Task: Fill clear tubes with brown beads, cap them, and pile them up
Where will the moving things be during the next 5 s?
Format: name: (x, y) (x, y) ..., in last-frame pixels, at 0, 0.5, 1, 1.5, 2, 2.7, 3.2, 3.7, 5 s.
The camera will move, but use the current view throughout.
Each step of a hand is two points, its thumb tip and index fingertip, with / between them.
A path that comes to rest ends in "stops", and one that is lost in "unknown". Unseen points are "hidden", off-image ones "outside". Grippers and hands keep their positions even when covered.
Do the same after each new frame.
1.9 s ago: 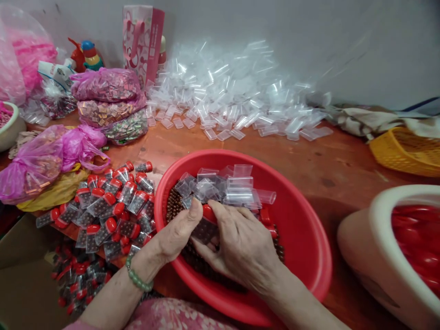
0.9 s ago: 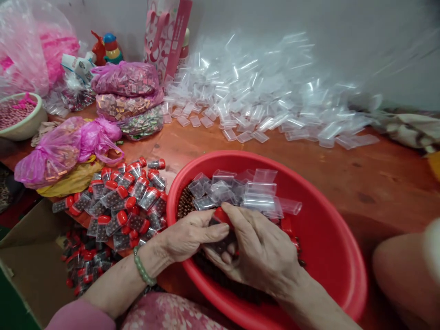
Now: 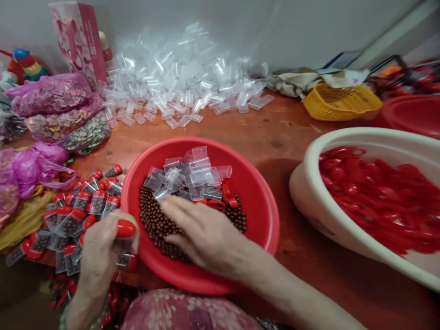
clear plastic tube: hidden hidden hidden (179, 219) (177, 213) (174, 204) (170, 229) (184, 237) (163, 217)
left hand: (115, 216)/(131, 231) (99, 214)/(94, 204) (158, 210)/(160, 207) (159, 210)/(161, 210) (159, 210)/(162, 211) (158, 209)/(160, 211) (160, 211)/(161, 212) (177, 239)/(179, 234) (173, 222)/(175, 215)
right hand: (176, 226)/(163, 204) (186, 205)/(182, 206) (191, 203)/(185, 207) (184, 221)/(186, 222) (183, 204)/(181, 208) (170, 209)/(172, 202) (174, 238)/(180, 238) (172, 225)/(180, 233) (210, 214)/(210, 222)

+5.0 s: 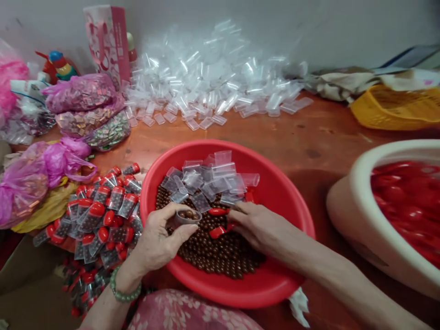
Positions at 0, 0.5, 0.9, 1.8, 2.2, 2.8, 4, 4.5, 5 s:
clear plastic tube: (184, 218) (176, 214) (176, 213) (183, 217) (181, 218) (178, 215) (187, 235) hidden hidden
red flip cap: (219, 232) (200, 215) (197, 213) (196, 204) (185, 209) (181, 203) (185, 217) hidden hidden
left hand: (196, 225)/(197, 218) (193, 217)/(188, 211) (193, 214)/(191, 208) (199, 223)/(198, 221) (203, 225)/(207, 220) (195, 219)/(198, 226) (182, 205)/(190, 214) (86, 209)/(86, 211) (167, 191)/(174, 192)
right hand: (232, 221)/(230, 229) (211, 208)/(214, 220) (201, 222)/(191, 213) (206, 208)/(191, 204) (192, 210)/(180, 204) (173, 234)/(173, 197) (180, 237)/(170, 206) (197, 201)/(189, 198) (180, 201)/(174, 202)

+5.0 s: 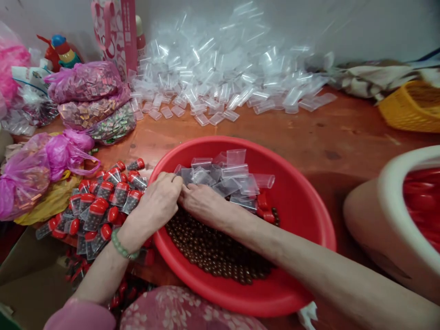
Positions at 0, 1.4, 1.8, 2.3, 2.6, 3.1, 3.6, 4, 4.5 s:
clear plastic tube: hidden (218, 224) (215, 228) (209, 221) (207, 221) (207, 228) (207, 222) (203, 216) (209, 222)
red flip cap: hidden hidden hidden hidden hidden hidden hidden (245, 196) (242, 206)
left hand: (174, 190)/(181, 191) (216, 232)/(224, 207) (236, 243)/(240, 235) (226, 230)/(224, 227) (228, 234)/(223, 229) (232, 241)/(225, 236) (223, 237)/(226, 228) (228, 229)/(221, 221) (243, 250)/(225, 222)
right hand: (186, 200)/(179, 200) (222, 252)/(207, 220) (229, 253)/(211, 221) (223, 234)/(231, 227) (217, 230)/(232, 232) (261, 211)/(255, 212) (241, 213)/(237, 220) (240, 210)/(239, 185) (238, 206)/(247, 181)

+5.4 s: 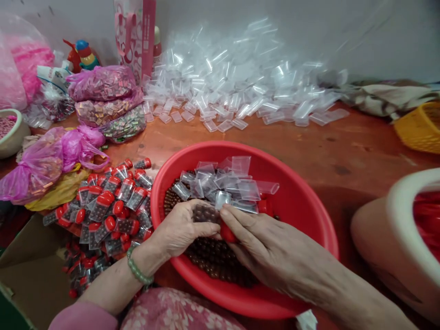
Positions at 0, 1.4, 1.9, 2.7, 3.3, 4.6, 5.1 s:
red flip cap: (228, 230) (229, 186) (218, 188) (222, 180) (208, 194) (211, 202) (203, 201)
left hand: (231, 229)/(218, 215) (211, 219)/(228, 205) (209, 217)/(226, 209) (203, 198)/(232, 213) (220, 213)/(226, 206) (214, 215)/(222, 212) (210, 209)/(211, 222)
right hand: (238, 236)/(220, 215) (228, 193)/(224, 179) (219, 192)/(211, 179) (222, 182)/(217, 169) (211, 194)/(197, 180) (213, 202)/(201, 191) (199, 213)/(190, 191)

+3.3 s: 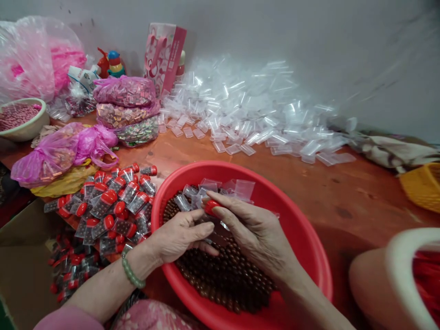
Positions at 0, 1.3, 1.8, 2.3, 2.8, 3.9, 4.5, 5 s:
clear plastic tube: (206, 223) (206, 222) (200, 222) (200, 228) (194, 218) hidden hidden hidden
red flip cap: (212, 208) (213, 216) (206, 214) (202, 215) (196, 201) hidden hidden hidden
clear plastic tube: hidden hidden hidden hidden hidden hidden (233, 250) (221, 242)
left hand: (221, 228)/(227, 224) (214, 230)/(222, 228) (212, 223)/(210, 236) (213, 224)/(213, 234) (195, 197)/(212, 216) (125, 177)/(128, 174) (193, 212)/(193, 210) (188, 209)/(196, 206)
right hand: (215, 209)/(203, 193) (216, 217)/(206, 204) (200, 225)/(195, 202) (191, 235)/(193, 202) (187, 228)/(198, 192) (241, 214)/(259, 215) (249, 258)/(236, 257) (200, 255)/(189, 247)

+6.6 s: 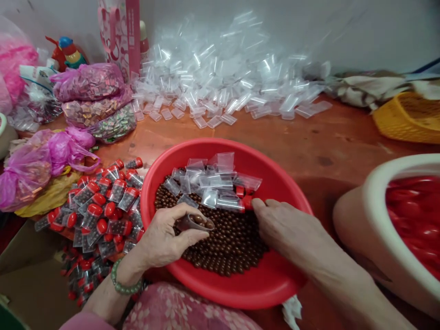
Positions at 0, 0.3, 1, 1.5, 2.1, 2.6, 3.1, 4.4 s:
clear plastic tube: (197, 223) (193, 215) (196, 218) (196, 227) (192, 222) (188, 217) (185, 217) (186, 226)
red flip cap: (248, 203) (255, 210) (242, 210) (228, 209) (212, 225) (207, 210) (194, 210) (186, 209)
left hand: (207, 229)/(207, 223) (208, 230)/(208, 223) (211, 229)/(207, 221) (216, 239)/(215, 229) (210, 233)/(209, 227) (207, 227)/(203, 218) (204, 224)/(202, 220) (197, 211)/(196, 226)

